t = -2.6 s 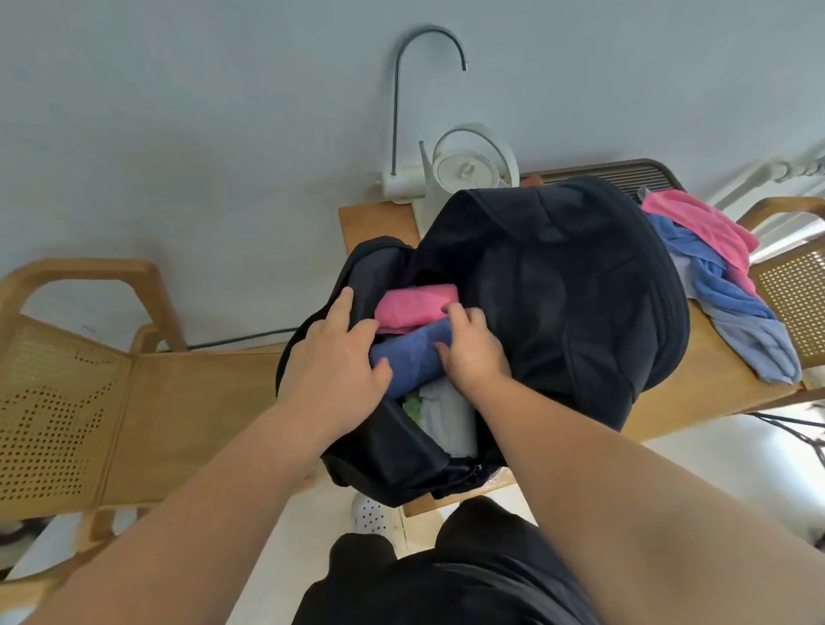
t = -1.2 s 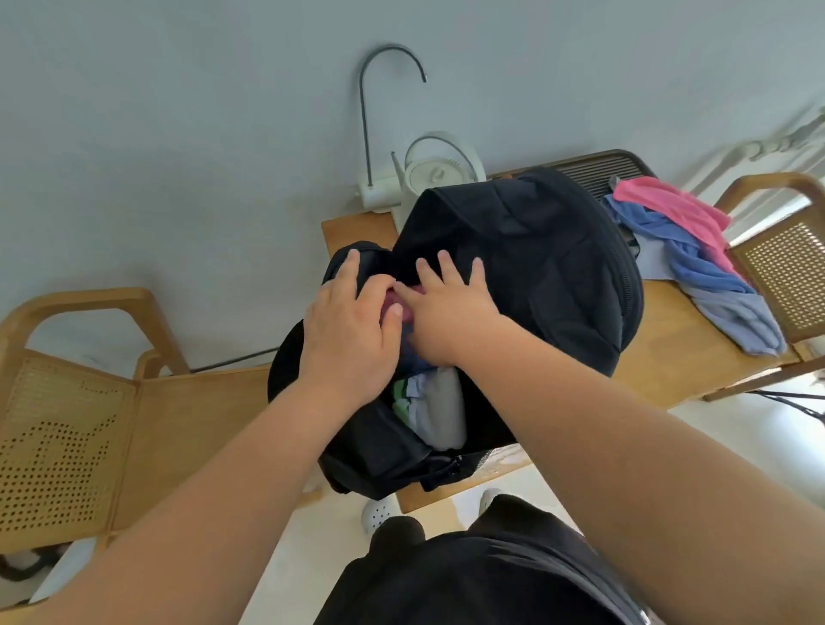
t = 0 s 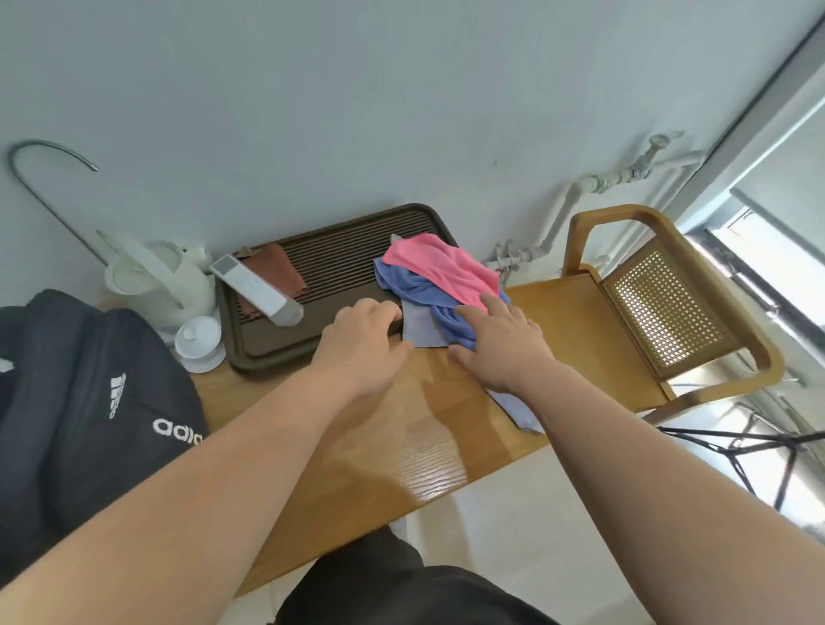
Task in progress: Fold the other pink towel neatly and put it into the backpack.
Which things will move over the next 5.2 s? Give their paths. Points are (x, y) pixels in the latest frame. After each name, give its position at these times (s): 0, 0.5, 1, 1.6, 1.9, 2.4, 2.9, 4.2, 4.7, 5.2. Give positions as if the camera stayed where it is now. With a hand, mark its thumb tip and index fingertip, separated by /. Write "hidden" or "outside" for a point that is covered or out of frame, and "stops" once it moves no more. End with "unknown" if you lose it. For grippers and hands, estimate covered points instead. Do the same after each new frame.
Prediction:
pink towel: (445, 267) (445, 267) (448, 276) (500, 262) (471, 282) (400, 368) (378, 493) (402, 448) (386, 432) (375, 434)
left hand: (411, 342)/(396, 317) (469, 314)/(461, 290) (479, 322)/(475, 301) (495, 213)/(482, 231) (462, 186)/(460, 211) (379, 283)/(369, 309) (320, 523)/(292, 533) (301, 416)/(301, 429) (390, 412)/(358, 382) (473, 464)/(422, 389)
right hand: (449, 344)/(459, 311) (509, 321)/(509, 307) (504, 320)/(508, 327) (536, 222)/(539, 227) (515, 227)/(519, 222) (439, 348)/(451, 339) (474, 471)/(481, 450) (452, 371)/(452, 381) (453, 358)/(451, 326) (460, 371)/(463, 323)

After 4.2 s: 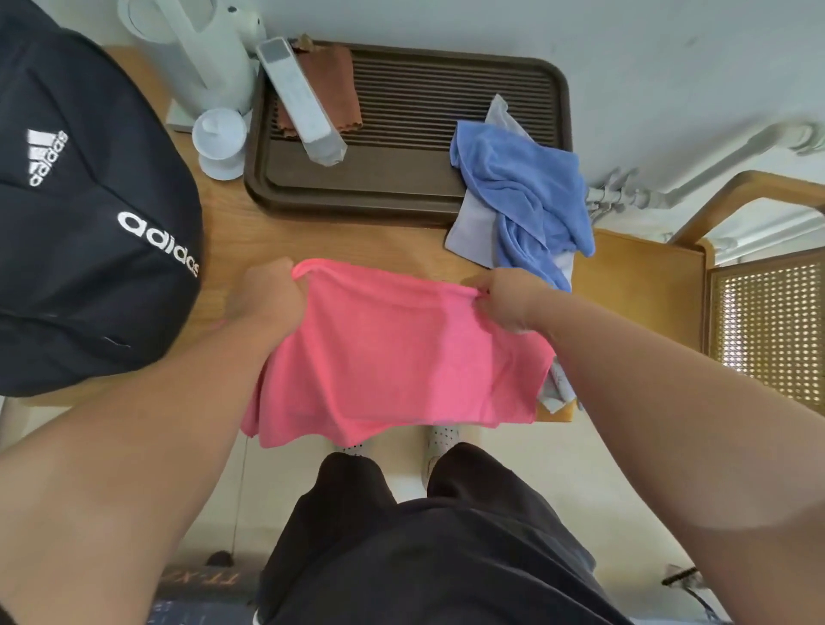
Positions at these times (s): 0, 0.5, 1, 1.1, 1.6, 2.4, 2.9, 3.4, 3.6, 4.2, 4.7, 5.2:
pink towel: (393, 354) (386, 329) (380, 325) (379, 324) (387, 315) (398, 320) (373, 318) (372, 310) (376, 311) (339, 323) (327, 330) (409, 322)
left hand: (299, 276)/(293, 290) (395, 316)/(374, 266) (458, 406)/(442, 305) (455, 407)/(440, 306) (483, 382)/(480, 286) (333, 331)/(315, 306) (246, 356)/(243, 366) (264, 342)/(274, 332) (270, 347)/(286, 340) (247, 360)/(239, 366) (219, 351)/(212, 342) (378, 357)/(381, 343)
right hand: (484, 303)/(478, 313) (492, 289)/(510, 250) (493, 306)/(526, 252) (503, 291)/(522, 258) (523, 244)/(528, 244) (422, 321)/(416, 281) (382, 355)/(386, 309) (270, 277)/(281, 276) (282, 292)/(306, 312) (265, 213)/(259, 215) (250, 195)/(242, 202) (405, 235)/(400, 210)

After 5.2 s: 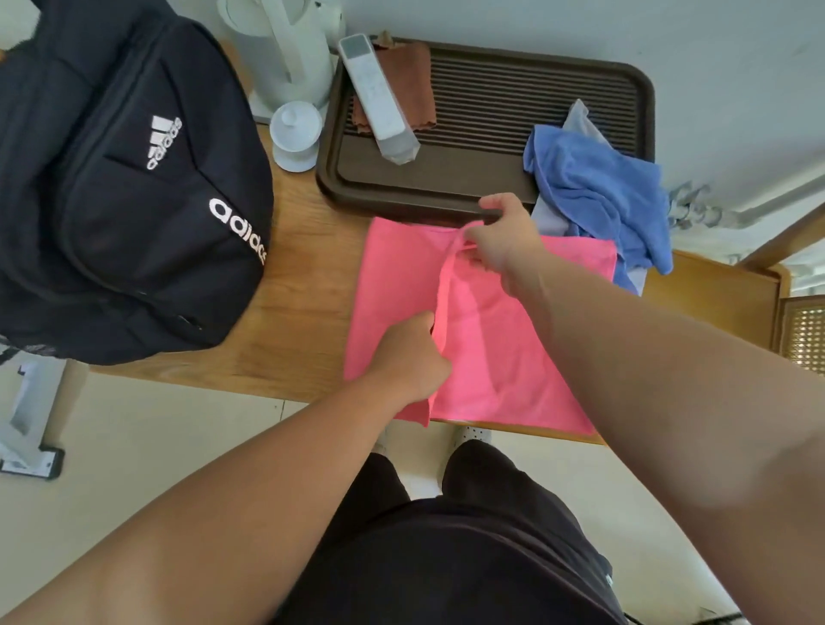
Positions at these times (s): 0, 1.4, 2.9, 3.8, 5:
pink towel: (470, 329) (472, 324) (403, 316) (405, 318) (445, 320)
left hand: (435, 361)/(439, 347) (431, 353)/(401, 292) (385, 427)/(383, 395) (402, 391)/(390, 394) (528, 418)/(506, 413)
right hand: (472, 239)/(470, 213) (434, 382)/(454, 277) (420, 318)/(430, 271) (437, 248)/(430, 234) (522, 292)/(536, 301)

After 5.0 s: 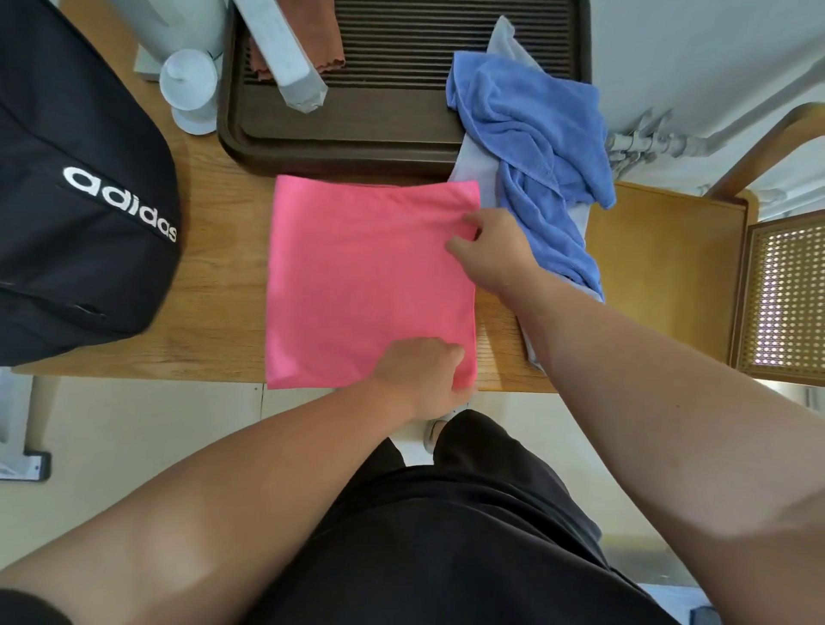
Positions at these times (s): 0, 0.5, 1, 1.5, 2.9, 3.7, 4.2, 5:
pink towel: (371, 281) (373, 283) (365, 307) (365, 308) (353, 284) (354, 295) stops
left hand: (469, 375)/(445, 371) (379, 342)/(340, 262) (353, 349)/(325, 303) (333, 271)/(313, 215) (270, 280)/(273, 283) (303, 315)/(288, 317) (349, 306)/(318, 249) (278, 278)/(243, 254)
right hand: (451, 242)/(466, 250) (394, 322)/(397, 244) (390, 324)/(406, 279) (384, 281)/(398, 228) (437, 287)/(432, 278) (392, 335)/(422, 308) (371, 307)/(396, 248) (327, 288)/(360, 232)

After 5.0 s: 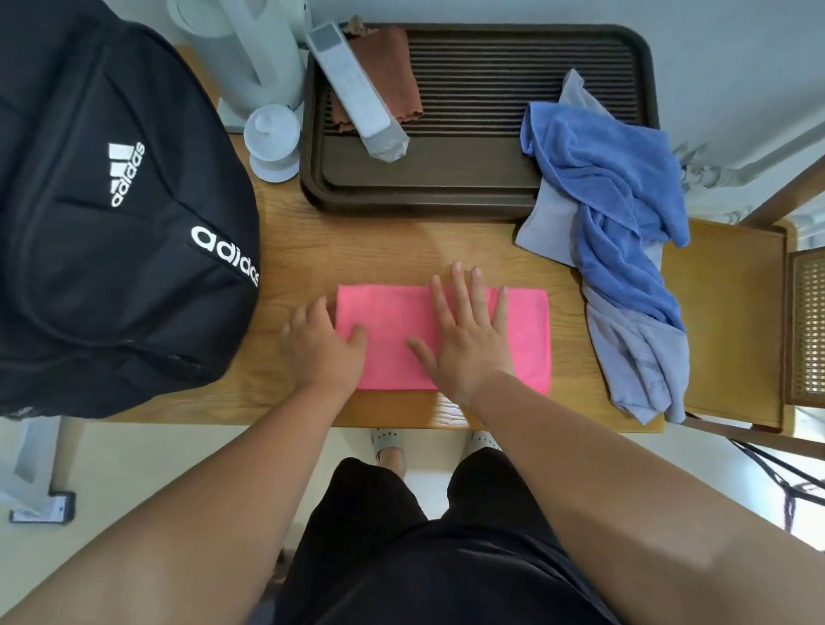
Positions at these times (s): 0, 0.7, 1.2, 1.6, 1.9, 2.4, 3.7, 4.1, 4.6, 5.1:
pink towel: (438, 338) (439, 339) (460, 342) (522, 341) (514, 341) (526, 339) (497, 311) (505, 311) (488, 346) (490, 323)
left hand: (358, 321)/(321, 298) (361, 324)/(357, 323) (411, 325)/(409, 301) (528, 314)/(530, 284) (548, 322)/(535, 311) (530, 341)/(500, 289) (476, 355)/(431, 305) (479, 310)/(463, 273) (480, 343)/(471, 292) (470, 301)/(480, 292)
right hand: (412, 331)/(441, 275) (407, 336)/(441, 283) (474, 341)/(493, 298) (557, 348)/(550, 301) (566, 344)/(543, 306) (550, 349)/(527, 325) (499, 382)/(526, 370) (526, 316)/(553, 286) (508, 347)/(515, 294) (523, 334)/(513, 299)

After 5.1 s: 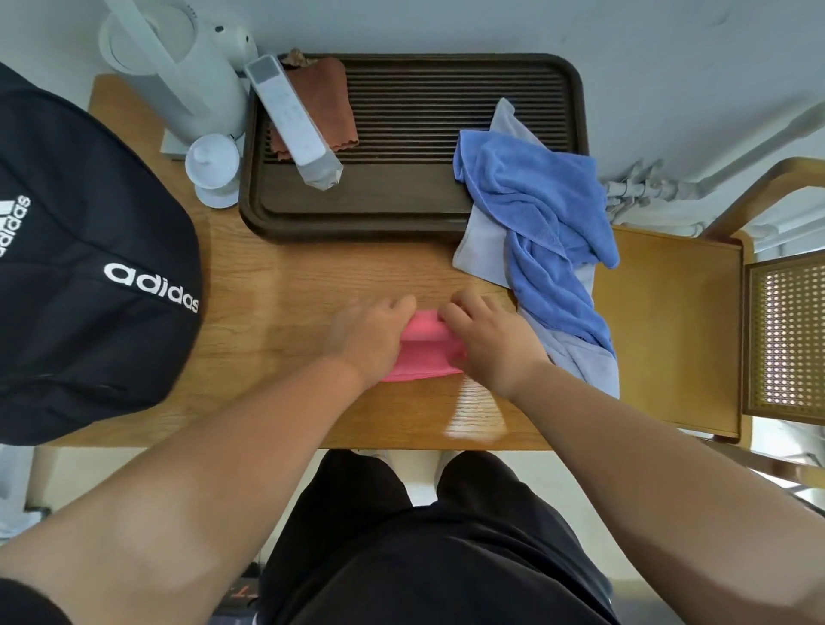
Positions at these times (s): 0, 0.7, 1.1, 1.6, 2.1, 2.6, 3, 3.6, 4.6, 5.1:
pink towel: (423, 345) (415, 351) (423, 350) (425, 351) (447, 357) (428, 221) (150, 186) outside outside outside
left hand: (401, 325)/(410, 316) (436, 405)/(413, 331) (422, 345)/(398, 300) (420, 351)/(399, 303) (436, 370)/(416, 349) (401, 219)/(375, 177) (71, 167)/(28, 89) outside outside outside
right hand: (458, 354)/(447, 321) (423, 348)/(422, 311) (430, 344)/(431, 298) (428, 351)/(432, 315) (458, 362)/(458, 314) (454, 204)/(484, 131) (184, 169)/(227, 95) outside outside outside

